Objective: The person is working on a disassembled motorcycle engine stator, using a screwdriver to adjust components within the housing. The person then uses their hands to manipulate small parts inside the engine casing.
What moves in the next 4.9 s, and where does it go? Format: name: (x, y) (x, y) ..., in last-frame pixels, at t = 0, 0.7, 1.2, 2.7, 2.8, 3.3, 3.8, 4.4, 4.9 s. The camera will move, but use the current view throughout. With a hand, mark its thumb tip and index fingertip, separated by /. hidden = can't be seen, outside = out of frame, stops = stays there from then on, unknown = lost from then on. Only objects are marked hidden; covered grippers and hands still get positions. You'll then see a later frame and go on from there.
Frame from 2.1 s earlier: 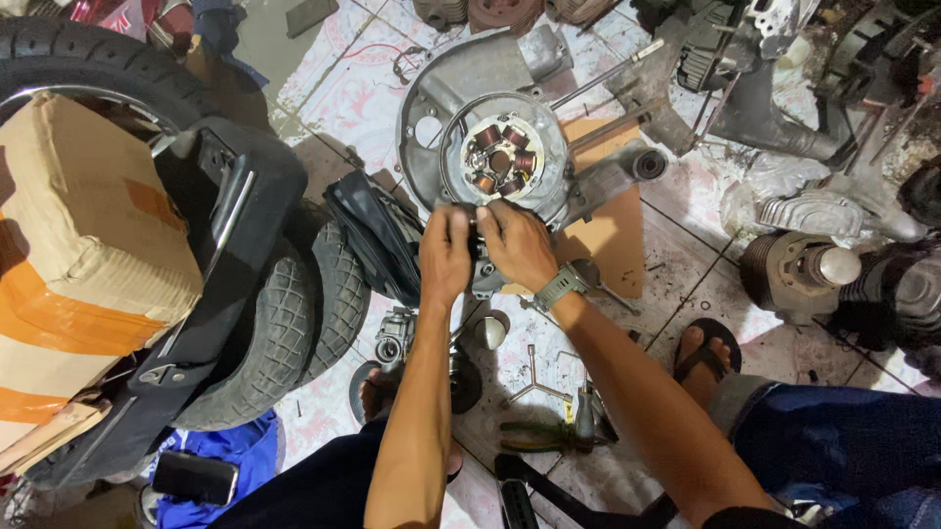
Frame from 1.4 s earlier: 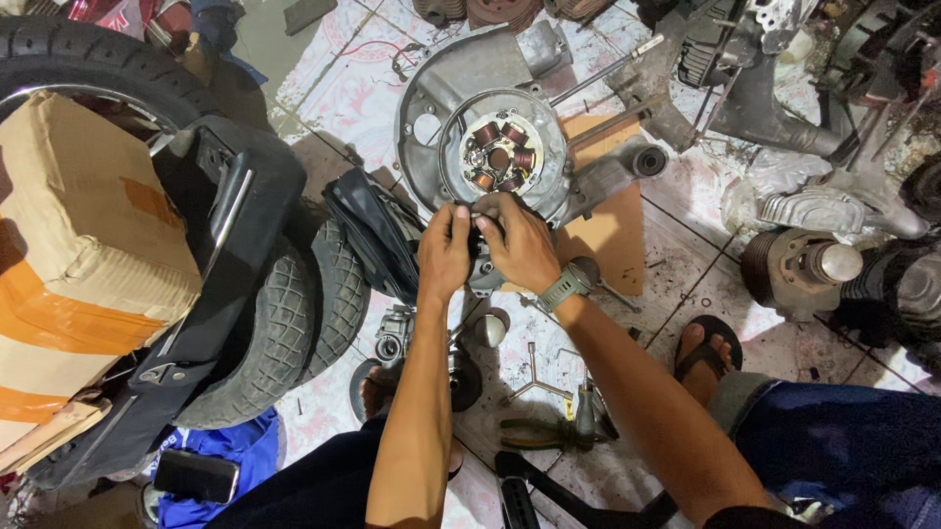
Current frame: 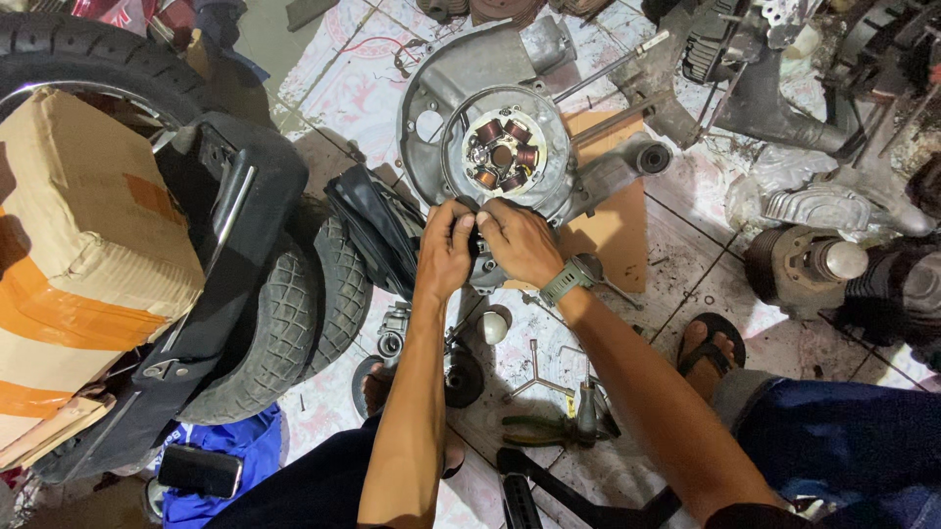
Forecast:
left hand: (468, 213)/(473, 217) (452, 205)/(464, 221) (461, 204)/(467, 226) (465, 208)/(465, 220) (466, 208)/(466, 220) (466, 208)/(469, 216) (471, 210)/(467, 206) (454, 207)/(408, 190) (451, 212)/(408, 194)
right hand: (485, 218)/(483, 223) (483, 217)/(479, 204) (481, 222)/(476, 208) (478, 220)/(475, 215) (478, 220)/(476, 216) (482, 216)/(479, 222) (481, 217)/(479, 224) (538, 206)/(525, 223) (515, 271)/(520, 260)

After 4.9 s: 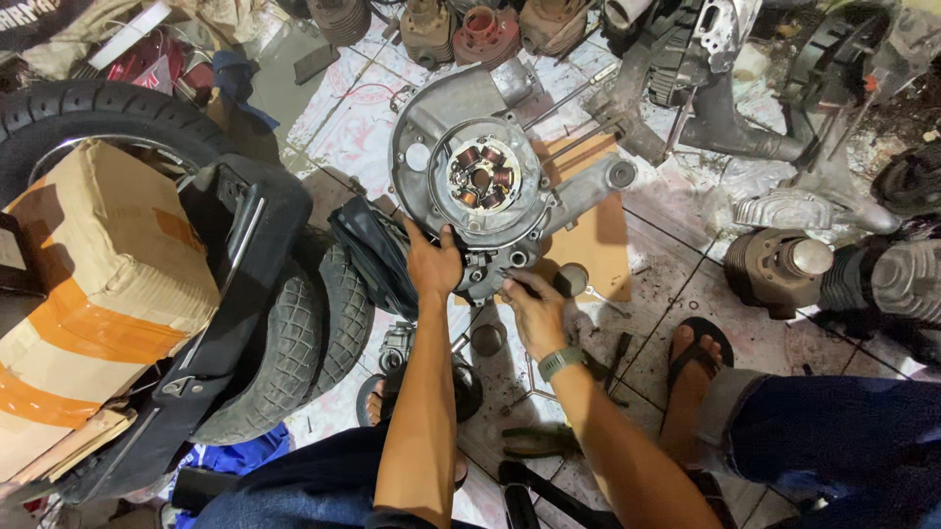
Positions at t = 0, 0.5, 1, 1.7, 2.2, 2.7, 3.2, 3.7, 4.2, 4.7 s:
right hand: (505, 280)/(509, 270) (500, 267)/(510, 270) stops

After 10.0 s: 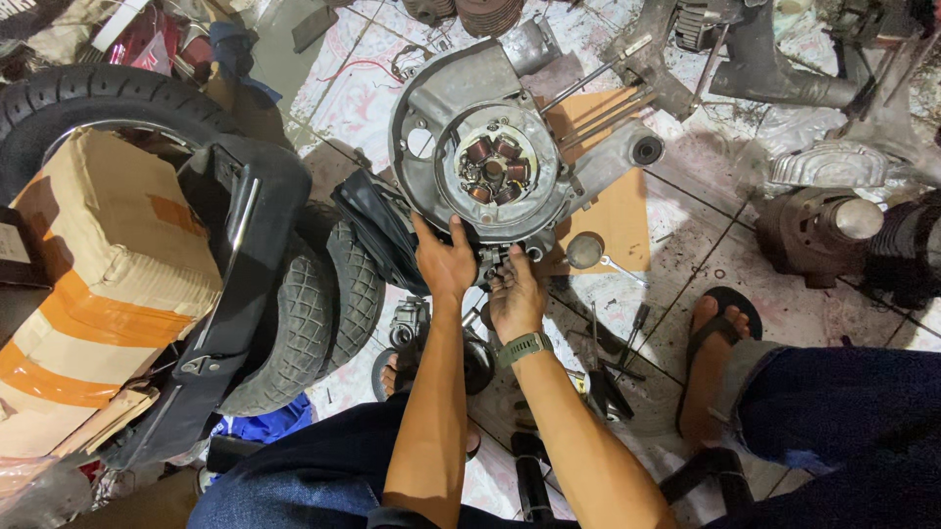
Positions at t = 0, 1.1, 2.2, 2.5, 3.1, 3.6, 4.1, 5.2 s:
right hand: (510, 247)/(513, 257) (509, 248)/(515, 258) (507, 245)/(513, 259) (508, 246)/(515, 258) (507, 245)/(513, 258) (508, 246)/(513, 257) (506, 247)/(513, 259) (604, 276)/(619, 269)

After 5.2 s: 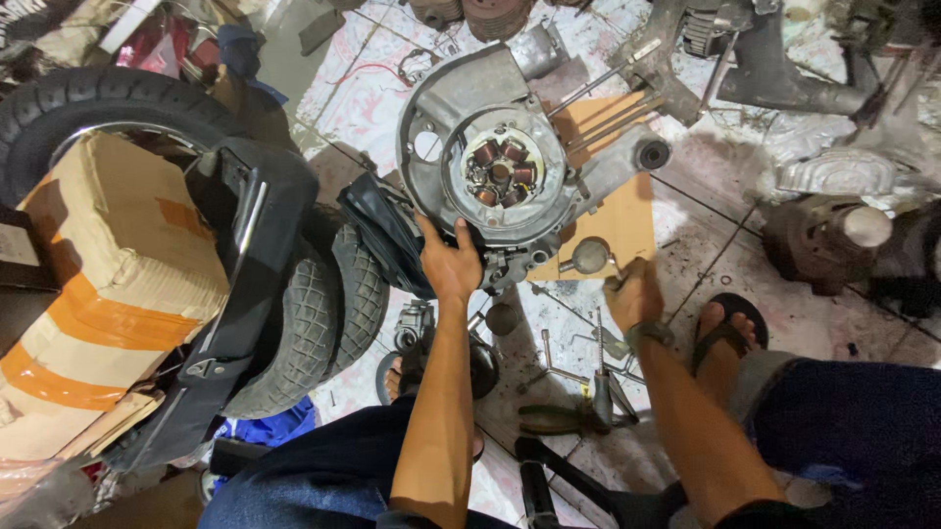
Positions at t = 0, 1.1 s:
small silver wrench: (623, 273) (528, 290)
right hand: (610, 282)/(625, 275) (526, 288)/(530, 287)

